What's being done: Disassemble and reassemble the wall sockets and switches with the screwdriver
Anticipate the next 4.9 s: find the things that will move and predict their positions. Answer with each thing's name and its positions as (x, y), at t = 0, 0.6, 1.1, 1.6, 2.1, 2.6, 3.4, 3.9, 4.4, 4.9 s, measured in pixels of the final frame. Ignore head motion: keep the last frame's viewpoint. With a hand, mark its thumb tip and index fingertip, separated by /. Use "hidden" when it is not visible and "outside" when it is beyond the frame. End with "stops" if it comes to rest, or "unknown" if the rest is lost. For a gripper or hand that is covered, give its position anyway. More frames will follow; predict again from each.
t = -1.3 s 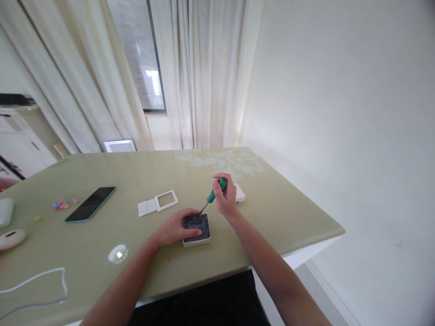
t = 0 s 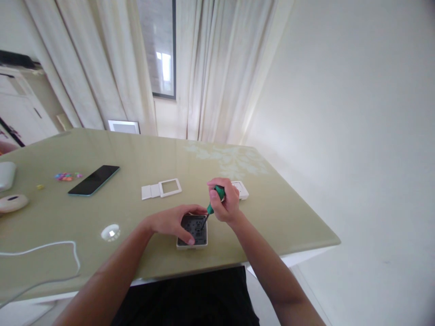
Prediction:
right hand: (211, 191)/(209, 184) (216, 194)/(212, 189) (202, 199)/(213, 204) (211, 197)/(224, 202) (208, 200)/(218, 201) (211, 203)/(211, 201) (210, 206)/(211, 203) (210, 207)/(209, 201) (210, 198)/(213, 198) (210, 207)/(206, 198)

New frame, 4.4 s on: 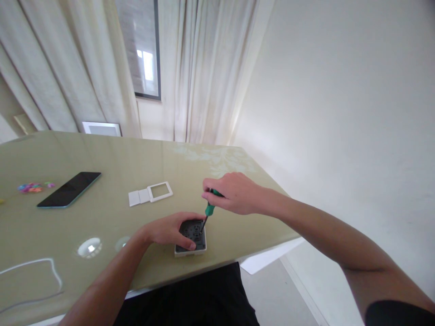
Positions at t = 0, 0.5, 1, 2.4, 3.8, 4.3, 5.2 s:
green-handled screwdriver: (210, 208) (208, 211) (210, 208) (207, 208) (203, 202) (189, 213) (192, 218)
left hand: (195, 250)/(205, 220) (195, 250)/(205, 220) (195, 250)/(206, 220) (195, 250)/(208, 220) (191, 227)/(198, 215) (190, 225)/(187, 228) (191, 223)/(194, 223)
right hand: (205, 198)/(208, 198) (206, 206)/(200, 198) (204, 198)/(210, 199) (206, 198)/(198, 192) (203, 195)/(205, 194) (187, 206)/(192, 205) (194, 213)/(196, 210)

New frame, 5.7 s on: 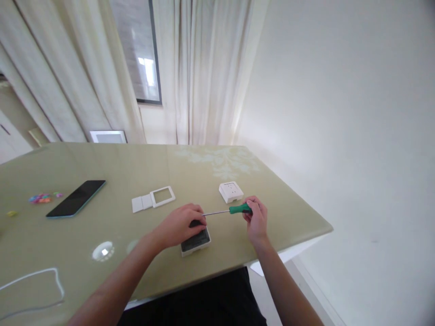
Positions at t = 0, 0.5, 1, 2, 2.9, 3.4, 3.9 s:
green-handled screwdriver: (231, 210) (238, 213) (237, 212) (209, 173) (207, 174) (208, 168) (207, 166)
dark gray switch module: (195, 237) (193, 238) (195, 238) (197, 212) (196, 211) (196, 211) (196, 199)
white switch back box: (196, 244) (193, 245) (195, 244) (197, 214) (197, 213) (197, 213) (196, 201)
left hand: (203, 227)/(205, 230) (199, 226)/(198, 228) (202, 225)/(200, 226) (196, 222)/(201, 204) unknown
right hand: (246, 198)/(246, 205) (256, 207)/(253, 213) (255, 207)/(253, 213) (201, 166)/(208, 168) (209, 177)/(206, 172) (205, 171)/(197, 163) (204, 173)/(198, 158)

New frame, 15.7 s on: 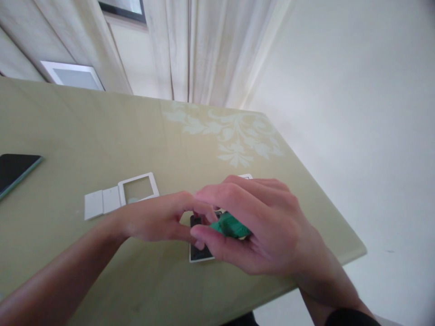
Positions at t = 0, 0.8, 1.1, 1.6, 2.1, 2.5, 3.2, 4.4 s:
green-handled screwdriver: (222, 227) (221, 228) (223, 228) (222, 227) (250, 207) (258, 208) hidden (198, 198)
dark gray switch module: (201, 248) (201, 246) (201, 245) (202, 245) (212, 235) (212, 232) (196, 190) (150, 191)
white switch back box: (201, 252) (201, 251) (201, 251) (202, 251) (212, 249) stops
left hand: (209, 237)/(211, 241) (209, 229)/(207, 234) (208, 229)/(205, 236) (210, 224)/(207, 229) (209, 251)/(217, 219) (202, 247)/(217, 222) (188, 186)/(208, 171) (131, 193)/(141, 169)
right hand: (196, 230)/(203, 210) (196, 230)/(203, 212) (195, 231)/(202, 211) (197, 227)/(202, 210) (240, 181)/(247, 173) (251, 175)/(254, 170) unknown

